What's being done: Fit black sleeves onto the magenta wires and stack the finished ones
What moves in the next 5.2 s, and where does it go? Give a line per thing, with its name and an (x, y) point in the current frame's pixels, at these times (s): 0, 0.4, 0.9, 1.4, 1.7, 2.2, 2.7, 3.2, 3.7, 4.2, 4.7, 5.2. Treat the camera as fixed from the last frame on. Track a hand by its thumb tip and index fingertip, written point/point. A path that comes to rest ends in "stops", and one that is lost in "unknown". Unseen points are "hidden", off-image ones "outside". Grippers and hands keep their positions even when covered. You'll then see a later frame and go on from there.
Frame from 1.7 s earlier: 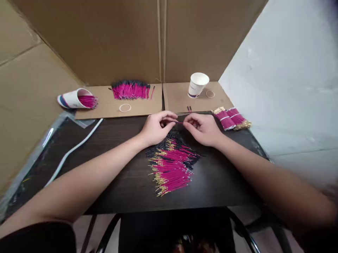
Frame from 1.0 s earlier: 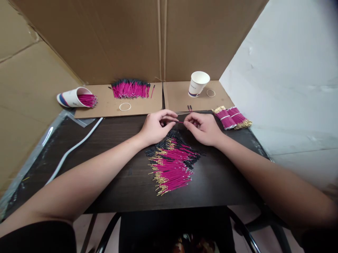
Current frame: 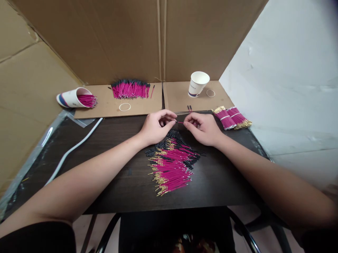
left hand: (176, 123)/(177, 119) (175, 122)/(176, 119) (172, 131)/(178, 129) (169, 137)/(174, 135) (171, 136)/(173, 137) (175, 123)/(174, 123) (175, 122)/(175, 123) (175, 123)/(175, 123) (175, 123)/(176, 121) (175, 123)/(177, 122) (176, 124)/(176, 122) (177, 125)/(178, 123)

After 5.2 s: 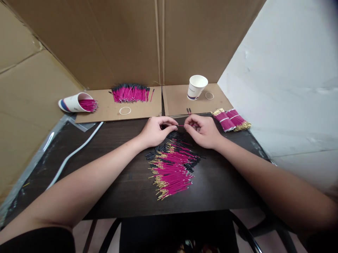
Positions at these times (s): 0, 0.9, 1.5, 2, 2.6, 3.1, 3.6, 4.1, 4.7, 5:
magenta wire with gold terminal: (181, 126) (181, 126) (181, 126) (181, 125) (181, 125) (181, 125) (191, 112) (194, 113) (193, 116) hidden
small black sleeve: (177, 126) (177, 126) (177, 126) (177, 124) (177, 125) (177, 125) (186, 108) (192, 108) (191, 109) hidden
right hand: (185, 126)/(187, 129) (185, 126)/(187, 129) (185, 126)/(186, 129) (185, 126)/(186, 129) (184, 126)/(187, 129) (184, 126)/(186, 129) (195, 112)/(195, 115) (195, 116)/(196, 119) (195, 117)/(195, 122) (193, 119)/(194, 118)

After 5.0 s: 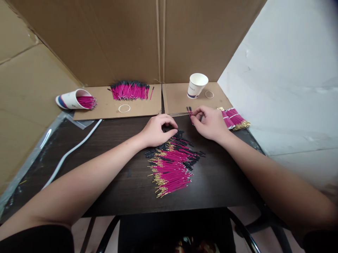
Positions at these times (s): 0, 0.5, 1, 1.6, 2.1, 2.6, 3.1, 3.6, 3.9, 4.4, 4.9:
magenta wire with gold terminal: hidden hidden hidden (184, 115) (184, 117) (181, 117) (181, 119) (181, 119) stops
left hand: (176, 130)/(177, 130) (177, 134)/(179, 134) (176, 133)/(177, 135) (175, 133)/(175, 135) (178, 134)/(185, 131) (177, 132)/(177, 133) (174, 120)/(173, 121) (172, 120)/(174, 117) (172, 120)/(174, 118) (174, 122)/(176, 121) (175, 124)/(177, 120)
right hand: (193, 117)/(193, 117) (178, 156)/(179, 156) (180, 155)/(182, 159) (185, 121)/(187, 124) (186, 121)/(188, 122) (185, 122)/(183, 121) (185, 123)/(185, 124) stops

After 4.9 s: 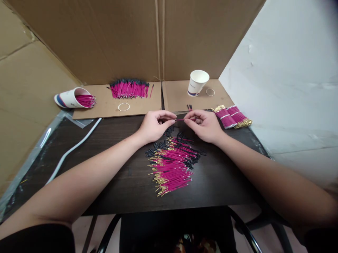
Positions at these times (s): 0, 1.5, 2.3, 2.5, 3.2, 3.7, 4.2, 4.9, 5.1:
left hand: (175, 122)/(177, 119) (175, 121)/(176, 119) (179, 133)/(186, 130) (179, 135)/(186, 135) (176, 134)/(177, 136) (174, 132)/(177, 134) (177, 131)/(177, 133) (176, 126)/(176, 126) (175, 127)/(177, 127)
right hand: (184, 121)/(185, 122) (187, 119)/(188, 121) (190, 118)/(191, 118) stops

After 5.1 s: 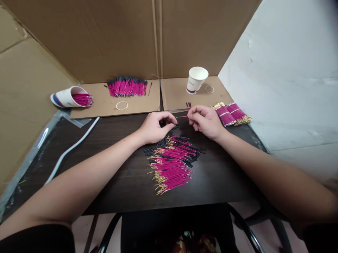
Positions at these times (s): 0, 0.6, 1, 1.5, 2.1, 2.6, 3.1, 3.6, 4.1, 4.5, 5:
magenta wire with gold terminal: (183, 117) (182, 117) (182, 117) (180, 118) (180, 117) (180, 117) (188, 107) (194, 109) (193, 111) hidden hidden
small black sleeve: (176, 124) (174, 118) (175, 118) (175, 118) (175, 117) (175, 117) (181, 107) (191, 103) (191, 104) hidden hidden
left hand: (174, 125)/(176, 125) (173, 120)/(174, 118) (174, 120)/(174, 118) (175, 120)/(173, 117) (175, 120)/(174, 117) (175, 122)/(175, 116) (174, 122)/(174, 117) (173, 123)/(174, 118) (173, 123)/(174, 118) (171, 123)/(173, 119) (168, 127)/(176, 124)
right hand: (188, 116)/(189, 118) (187, 117)/(189, 119) (188, 117)/(189, 119) (184, 117)/(187, 120) (183, 118)/(186, 120) (184, 117)/(186, 119) (193, 107)/(193, 107) (195, 112)/(199, 116) (194, 113)/(196, 117) (192, 114)/(195, 114) (181, 146)/(185, 145)

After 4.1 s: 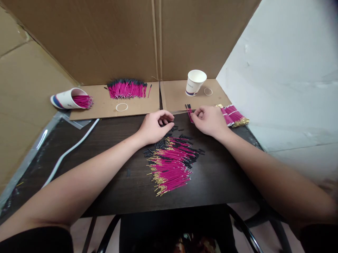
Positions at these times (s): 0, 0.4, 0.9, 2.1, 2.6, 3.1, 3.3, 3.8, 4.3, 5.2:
magenta wire with gold terminal: hidden hidden hidden hidden hidden hidden hidden (175, 131) (180, 119) (179, 120)
left hand: (173, 124)/(174, 120) (170, 124)/(173, 121) (168, 128)/(175, 125) (173, 129)/(175, 129) (173, 129)/(174, 130) (172, 126)/(173, 127) (173, 125)/(174, 126) (172, 121)/(175, 118) (171, 119)/(174, 118) (173, 121)/(176, 120)
right hand: (193, 115)/(195, 119) (191, 115)/(194, 116) (181, 147)/(185, 147) (181, 150)/(182, 152) (182, 149)/(184, 151) (181, 148)/(182, 151) (182, 149)/(183, 152) (180, 133)/(180, 134) (184, 117)/(184, 119) (183, 119)/(182, 119)

